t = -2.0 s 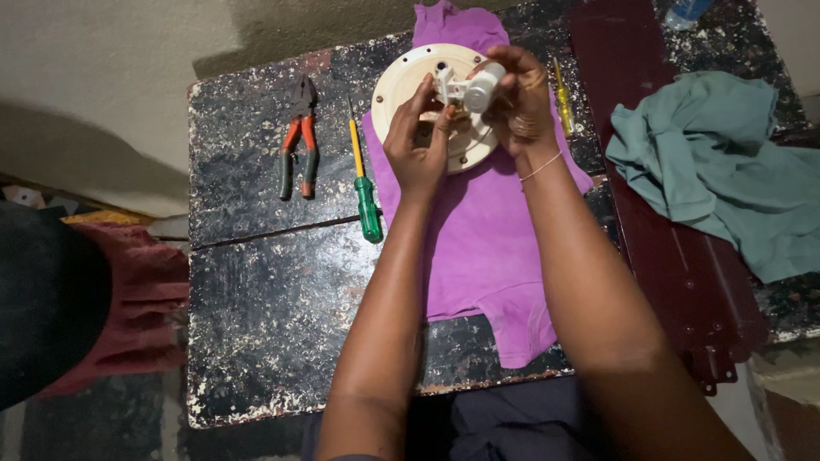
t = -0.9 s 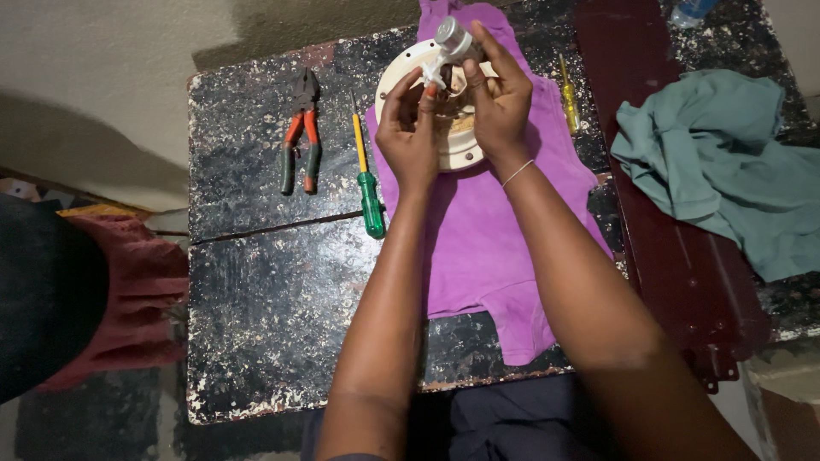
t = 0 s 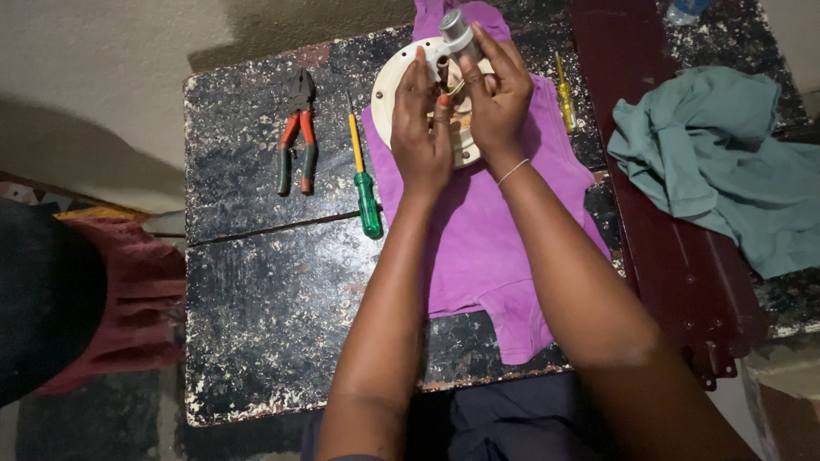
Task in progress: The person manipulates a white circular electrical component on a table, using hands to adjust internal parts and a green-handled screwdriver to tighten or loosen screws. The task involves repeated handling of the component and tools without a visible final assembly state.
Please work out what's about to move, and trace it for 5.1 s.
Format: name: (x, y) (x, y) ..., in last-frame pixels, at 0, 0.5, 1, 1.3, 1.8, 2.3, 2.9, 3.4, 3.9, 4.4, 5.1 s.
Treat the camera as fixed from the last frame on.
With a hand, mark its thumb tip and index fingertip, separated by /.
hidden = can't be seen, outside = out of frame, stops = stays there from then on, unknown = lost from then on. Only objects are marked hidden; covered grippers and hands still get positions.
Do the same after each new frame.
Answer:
silver capacitor with white bracket: (456, 38) (436, 61) (436, 127) (431, 130) (403, 112) (424, 116) (437, 118) (447, 114) (455, 99) (434, 74) (430, 63)
left hand: (445, 96)/(422, 55) (440, 102)/(406, 68) (432, 113)/(401, 65) (425, 118)/(409, 74) (398, 100)/(382, 88) (423, 101)/(415, 108) (409, 103)/(409, 94) (477, 135)/(421, 80) (461, 130)/(433, 81) (439, 103)/(411, 63) (427, 97)/(407, 66)
right hand: (463, 60)/(475, 25) (450, 79)/(463, 51) (493, 84)/(465, 79) (483, 76)/(462, 72) (470, 77)/(460, 67) (437, 98)/(437, 76) (444, 95)/(444, 75) (469, 82)/(467, 66) (480, 71)/(479, 65) (467, 75)/(482, 67) (463, 71)/(474, 53)

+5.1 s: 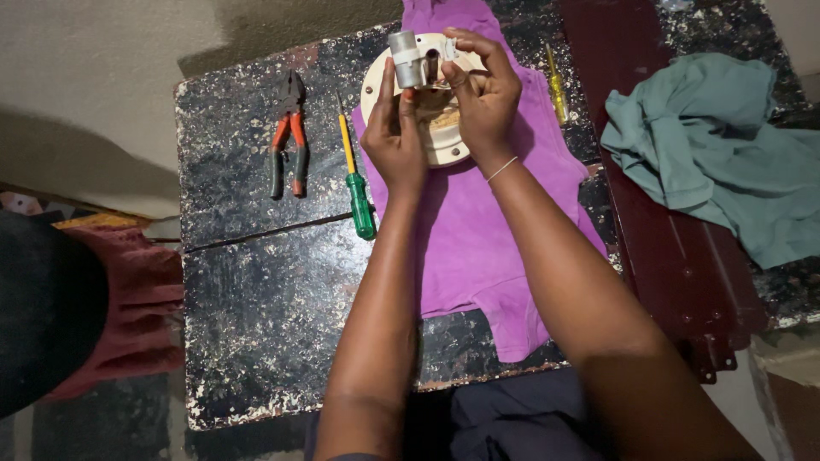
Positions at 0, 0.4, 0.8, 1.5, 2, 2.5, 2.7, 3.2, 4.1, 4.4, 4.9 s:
silver capacitor with white bracket: (410, 59) (410, 61) (409, 61) (410, 58) (409, 61) (409, 61) (406, 58) (410, 57) (441, 57) (444, 68) (442, 59)
left hand: (411, 93)/(388, 63) (411, 95)/(391, 62) (409, 95)/(390, 64) (411, 101)/(389, 72) (456, 118)/(380, 85) (460, 118)/(366, 70) (464, 123)/(428, 75) (447, 116)/(430, 84) (426, 108)/(414, 80) (441, 114)/(437, 79) (425, 106)/(410, 83)
right hand: (446, 65)/(456, 46) (450, 61)/(459, 41) (461, 56)/(456, 50) (469, 69)/(455, 60) (489, 65)/(480, 46) (507, 41)/(498, 75) (486, 51)/(483, 43) (466, 62)/(472, 59) (466, 71)/(467, 64) (458, 74)/(457, 45) (449, 80)/(451, 53)

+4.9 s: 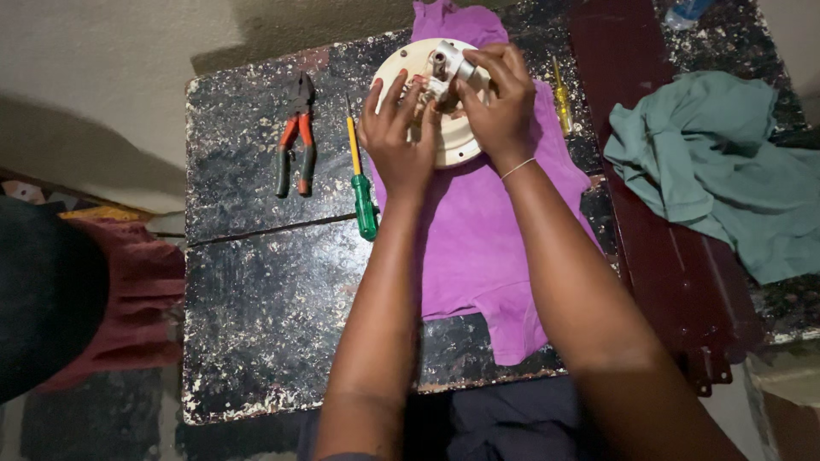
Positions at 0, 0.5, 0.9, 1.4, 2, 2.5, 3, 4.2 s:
silver capacitor with white bracket: (454, 63) (459, 71) (459, 76) (460, 82) (460, 66) (456, 61) (454, 61) (457, 69)
left hand: (435, 108)/(422, 84) (436, 103)/(403, 69) (437, 106)/(424, 86) (436, 110)/(426, 93) (440, 108)/(428, 86) (456, 114)/(391, 79) (438, 117)/(434, 73) (469, 116)/(445, 70)
right hand: (460, 83)/(464, 56) (458, 86)/(468, 68) (453, 94)/(464, 80) (456, 97)/(468, 91) (461, 78)/(469, 59) (462, 77)/(473, 61) (460, 80)/(468, 62) (464, 82)/(470, 68)

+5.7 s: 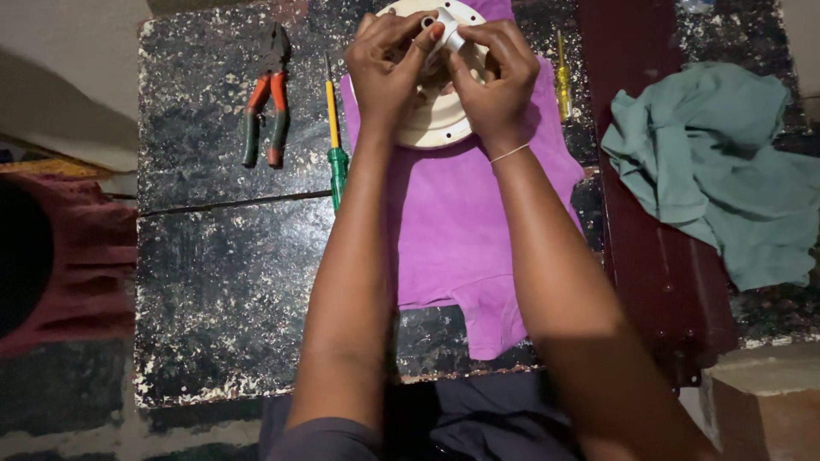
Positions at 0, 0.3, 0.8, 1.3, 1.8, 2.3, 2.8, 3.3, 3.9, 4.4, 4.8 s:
silver capacitor with white bracket: (448, 31) (449, 30) (448, 26) (447, 38) (451, 38) (450, 34) (451, 33) (453, 35) (457, 38) stops
left hand: (439, 28)/(427, 12) (440, 29)/(428, 15) (438, 54)/(425, 7) (422, 41)/(436, 20) (416, 46)/(433, 19) (414, 69)/(434, 23) (432, 58)/(435, 16) (430, 70)/(431, 15) stops
right hand: (451, 54)/(461, 34) (450, 54)/(463, 42) (449, 48)/(467, 39) (450, 56)/(461, 46) (449, 58)/(466, 48) (449, 55)/(466, 48) (448, 53)/(468, 43) (446, 53)/(467, 44) (551, 46)/(567, 11) (533, 21)/(535, 17) (511, 17)/(496, 25)

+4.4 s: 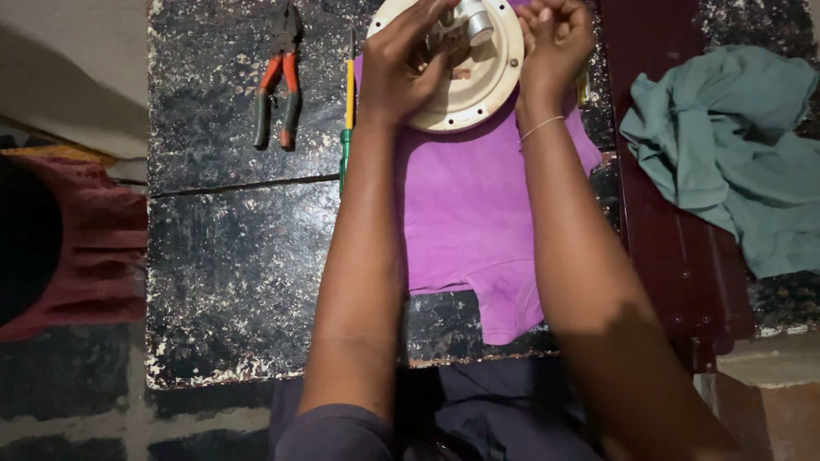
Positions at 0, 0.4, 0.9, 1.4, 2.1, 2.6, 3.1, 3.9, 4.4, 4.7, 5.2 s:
left hand: (439, 49)/outside (436, 52)/outside (434, 56)/(451, 0) (434, 54)/outside (435, 32)/outside (435, 20)/(443, 1) stops
right hand: (547, 2)/outside outside/(510, 4) (461, 42)/(486, 42) (461, 40)/(490, 46) (461, 39)/(488, 48) (461, 46)/(488, 50) (461, 42)/(491, 49) (464, 33)/(487, 45) (462, 35)/(489, 43) (463, 31)/(489, 42) (462, 42)/(492, 51)

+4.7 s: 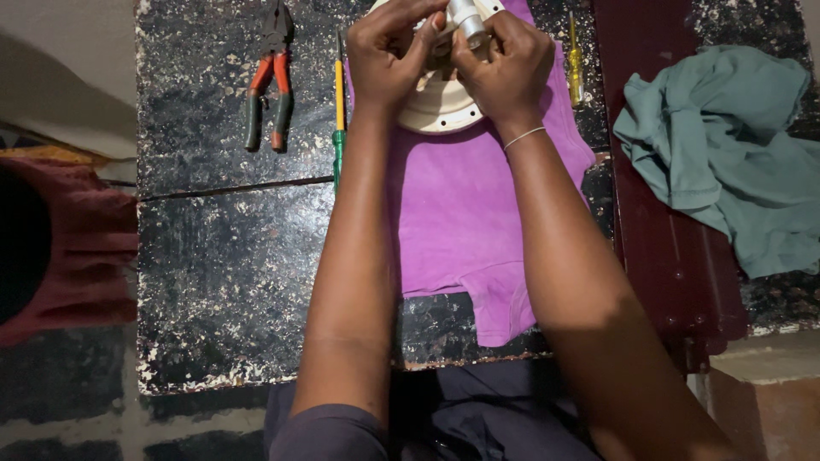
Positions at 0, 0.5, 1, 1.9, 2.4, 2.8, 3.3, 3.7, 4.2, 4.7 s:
silver capacitor with white bracket: (468, 22) (466, 28) (465, 29) (463, 24) (465, 26) (461, 20) (461, 20) (460, 18) (449, 11) (454, 10)
left hand: (437, 18)/(439, 3) (433, 20)/(435, 1) (414, 17)/outside (437, 40)/(425, 11) (436, 57)/(427, 2) (431, 54)/(422, 8) (435, 50)/(421, 4) (435, 52)/(425, 7) (426, 44)/outside (426, 41)/outside
right hand: (459, 31)/(486, 42) (458, 41)/(488, 51) (452, 43)/(486, 53) (454, 34)/(487, 50) (455, 38)/(490, 52) (460, 37)/(487, 58) (529, 5)/outside (440, 53)/(445, 39) (444, 48)/(449, 25) (432, 45)/(435, 25)

